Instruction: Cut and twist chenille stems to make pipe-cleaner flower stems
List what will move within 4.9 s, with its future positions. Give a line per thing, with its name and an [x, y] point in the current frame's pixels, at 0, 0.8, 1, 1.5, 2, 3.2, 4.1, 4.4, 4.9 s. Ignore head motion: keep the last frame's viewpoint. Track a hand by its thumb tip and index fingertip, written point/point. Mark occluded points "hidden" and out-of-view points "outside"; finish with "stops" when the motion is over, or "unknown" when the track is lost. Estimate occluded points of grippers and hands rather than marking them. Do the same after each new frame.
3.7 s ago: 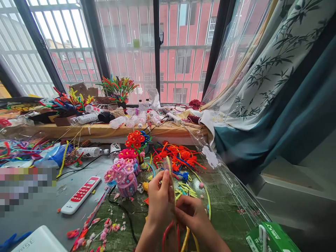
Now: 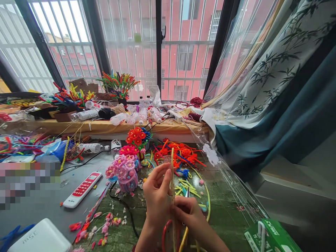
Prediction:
yellow-green pipe cleaner: [174, 202] [170, 202] [170, 202] [168, 203] [174, 204] [182, 195] [189, 198] stops
clear plastic ruler: [170, 186] [166, 185] [165, 186] [164, 185] [167, 180] [174, 169] [181, 172] stops
left hand: [173, 170]/[170, 167] [165, 165]/[163, 162] [164, 165]/[163, 162] [164, 164]/[162, 161] [166, 155]/[165, 151] [173, 146]/[172, 144] [181, 149]/[180, 146] stops
right hand: [171, 207]/[169, 219] [167, 220]/[164, 221] [166, 226]/[163, 223] [165, 225]/[161, 225] [174, 208]/[166, 210] [183, 195]/[180, 200] [188, 188]/[184, 189] [188, 188]/[184, 191] [187, 189]/[184, 192]

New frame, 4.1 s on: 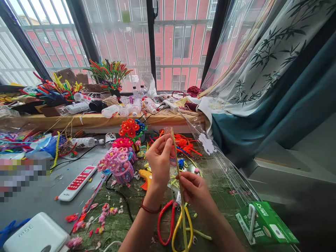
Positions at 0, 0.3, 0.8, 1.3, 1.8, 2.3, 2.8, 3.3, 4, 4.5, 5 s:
yellow-green pipe cleaner: [181, 188] [180, 187] [180, 187] [179, 187] [178, 187] [178, 186] [178, 187] [181, 186] [186, 170] [207, 160] [190, 166]
clear plastic ruler: [173, 162] [173, 162] [173, 163] [172, 162] [170, 162] [171, 162] [170, 162] [171, 160] [157, 165] hidden hidden
left hand: [173, 139]/[172, 137] [173, 139]/[172, 137] [173, 140]/[172, 137] [171, 139]/[170, 137] [170, 139]/[170, 136] [170, 139]/[170, 136] [170, 139]/[168, 136] [170, 140]/[168, 135] [157, 147]/[155, 143] [187, 173]/[187, 177] [171, 221]/[170, 209]
right hand: [181, 178]/[177, 179] [180, 178]/[177, 181] [180, 179]/[177, 182] [179, 180]/[177, 184] [179, 181]/[177, 186] [178, 180]/[176, 184] [177, 180]/[175, 184] [179, 177]/[178, 184] [189, 173]/[187, 177] [209, 164]/[206, 169] [195, 170]/[192, 175]

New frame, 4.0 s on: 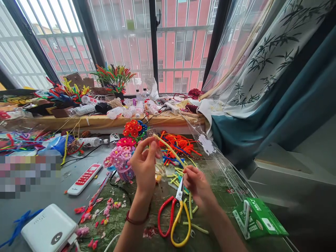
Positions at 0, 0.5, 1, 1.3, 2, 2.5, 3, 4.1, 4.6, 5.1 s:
yellow-green pipe cleaner: [184, 167] [205, 158] [189, 164] [192, 166] [189, 166] [184, 170] [181, 172] [187, 173] [193, 189] [181, 174]
red and yellow scissors: [178, 198] [178, 198] [178, 198] [177, 198] [170, 196] [171, 198] [171, 196] [176, 198] [164, 192] [157, 181]
left hand: [158, 145]/[156, 141] [186, 171]/[186, 175] [171, 215]/[171, 205] [169, 221]/[172, 214] [175, 207]/[168, 207] [176, 206]/[169, 210] [175, 204]/[168, 211] [175, 209]/[173, 213] [168, 201]/[166, 215] [166, 184]/[165, 184]
right hand: [187, 169]/[185, 174] [206, 162]/[203, 166] [193, 167]/[190, 172] [195, 169]/[192, 175] [190, 169]/[188, 174] [183, 173]/[182, 179] [181, 174]/[181, 181] [187, 177]/[188, 184] [194, 168]/[191, 170] [196, 165]/[194, 166]

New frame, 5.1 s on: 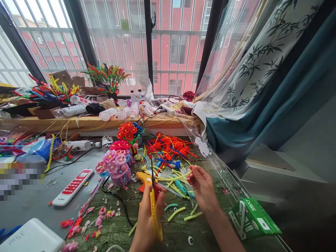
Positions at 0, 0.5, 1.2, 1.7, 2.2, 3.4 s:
yellow-green pipe cleaner: [178, 178] [170, 175] [164, 178] [161, 178] [160, 178] [164, 180]
red and yellow scissors: [154, 186] [141, 174] [129, 180] [122, 192] hidden [124, 183]
left hand: [164, 189]/[162, 189] [161, 174]/[156, 174] [160, 178]/[153, 176] [156, 178]/[144, 179] unknown
right hand: [193, 168]/[192, 169] [189, 170]/[187, 170] [181, 175]/[181, 176] [178, 177]/[179, 181] [178, 177]/[179, 181] [176, 181]/[175, 180]

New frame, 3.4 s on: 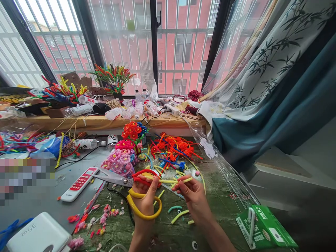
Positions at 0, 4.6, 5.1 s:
yellow-green pipe cleaner: [168, 181] [187, 183] [185, 182]

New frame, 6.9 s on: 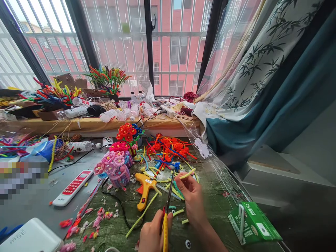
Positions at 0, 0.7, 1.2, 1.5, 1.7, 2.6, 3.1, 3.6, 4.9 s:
red and yellow scissors: [167, 206] [126, 213] [121, 218] [135, 212] [144, 207] [147, 192] [130, 187] [127, 191] [170, 206]
short yellow-green pipe cleaner piece: [143, 213] [143, 213] [146, 221] [165, 192] [161, 198] [162, 189] [157, 192] [161, 189] [181, 179]
left hand: [170, 214]/[166, 231] [129, 213]/[137, 227] [125, 220]/[134, 230] unknown
right hand: [177, 178]/[177, 180] [163, 200]/[158, 199] [157, 210]/[155, 217] [172, 182]/[173, 180] [174, 180]/[174, 173] [166, 188]/[168, 195] [165, 194]/[167, 201] [168, 192]/[168, 185] [182, 178]/[183, 181]

